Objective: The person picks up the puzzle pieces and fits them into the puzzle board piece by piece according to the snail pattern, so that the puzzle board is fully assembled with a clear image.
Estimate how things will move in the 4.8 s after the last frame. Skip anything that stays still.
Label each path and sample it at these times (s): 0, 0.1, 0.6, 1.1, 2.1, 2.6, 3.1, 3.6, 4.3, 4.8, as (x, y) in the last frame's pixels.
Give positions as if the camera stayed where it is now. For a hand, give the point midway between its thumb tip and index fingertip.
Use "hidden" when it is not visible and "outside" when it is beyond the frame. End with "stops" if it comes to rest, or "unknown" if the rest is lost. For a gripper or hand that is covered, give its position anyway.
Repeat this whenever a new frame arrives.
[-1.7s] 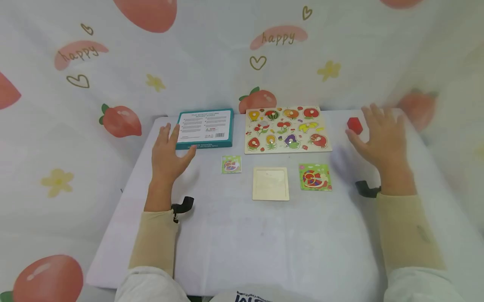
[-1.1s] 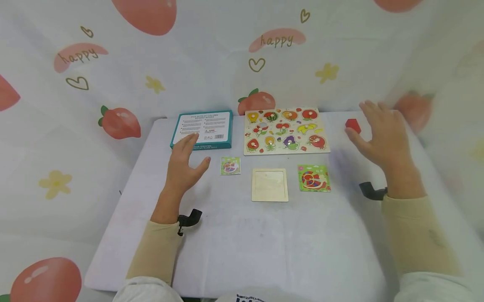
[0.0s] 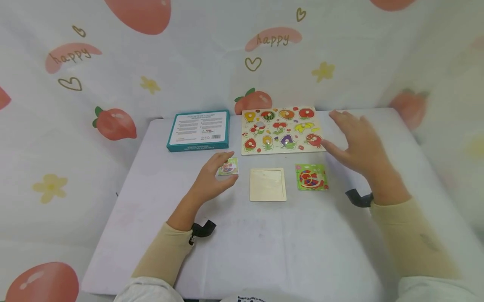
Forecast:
left hand: (234, 164) (236, 166) (245, 175) (249, 180) (251, 185) stops
right hand: (327, 127) (324, 129) (313, 139) (303, 148) (297, 161) (298, 168) (299, 171) (298, 170) (300, 169) (303, 162)

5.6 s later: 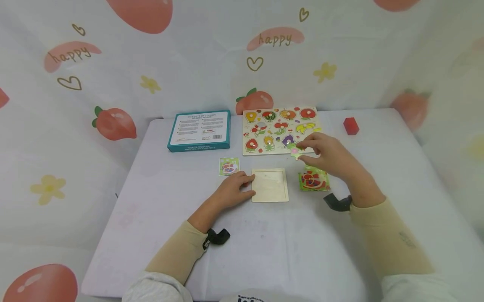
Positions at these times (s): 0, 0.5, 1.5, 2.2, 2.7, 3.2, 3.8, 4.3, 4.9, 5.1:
green corner puzzle piece with pink spot: (295, 152) (280, 155) (259, 169) (258, 176) stops
right hand: (297, 155) (281, 157) (260, 170) (259, 177) (259, 180) (260, 175) (270, 166) (283, 161) (301, 158) (305, 159)

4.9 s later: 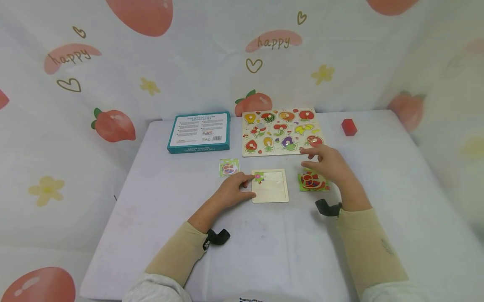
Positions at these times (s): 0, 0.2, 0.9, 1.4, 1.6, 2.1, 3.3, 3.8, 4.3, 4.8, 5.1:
green edge puzzle piece with red tab: (312, 169) (312, 169) (311, 169) (311, 169) (311, 169) (311, 168) (319, 154) (313, 149) (299, 145) (279, 151) (273, 157)
right hand: (300, 159) (305, 160) (310, 168) (309, 170) (309, 170) (309, 171) (317, 157) (313, 152) (300, 149) (279, 154) (270, 160)

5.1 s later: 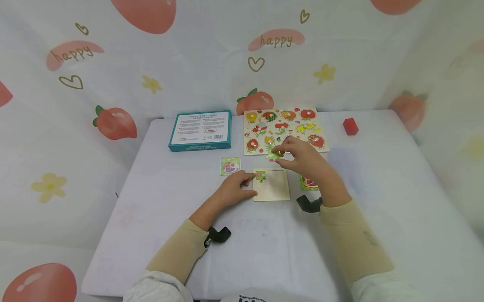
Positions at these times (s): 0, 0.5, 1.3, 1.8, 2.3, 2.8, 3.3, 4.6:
green edge puzzle piece with red tab: (275, 155) (269, 165) (268, 173) stops
right hand: (272, 159) (268, 167) (268, 175) (268, 178) (268, 178) (268, 178) (273, 171) (313, 161)

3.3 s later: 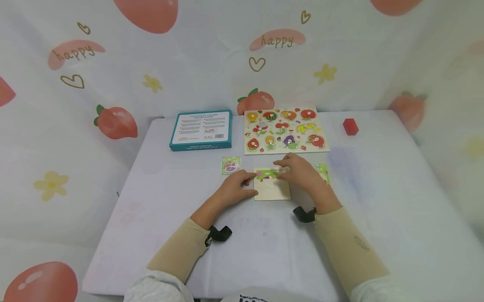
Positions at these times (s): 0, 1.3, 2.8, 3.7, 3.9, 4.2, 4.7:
light green corner puzzle piece: (323, 168) hidden (322, 166) (329, 158) (331, 154) (331, 149) (321, 144)
right hand: (274, 171) (314, 161) (322, 170) (330, 159) (331, 155) (331, 151) (320, 144)

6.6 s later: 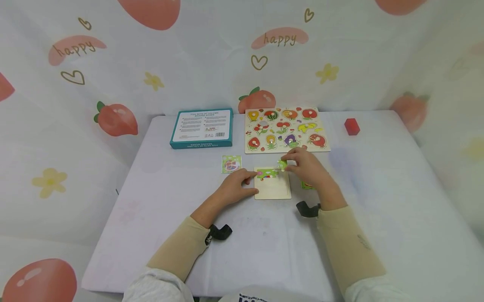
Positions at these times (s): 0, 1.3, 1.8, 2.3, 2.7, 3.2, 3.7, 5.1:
right hand: (281, 166) (280, 174) (281, 174) (281, 176) (283, 175) (293, 169) (305, 172) (306, 178)

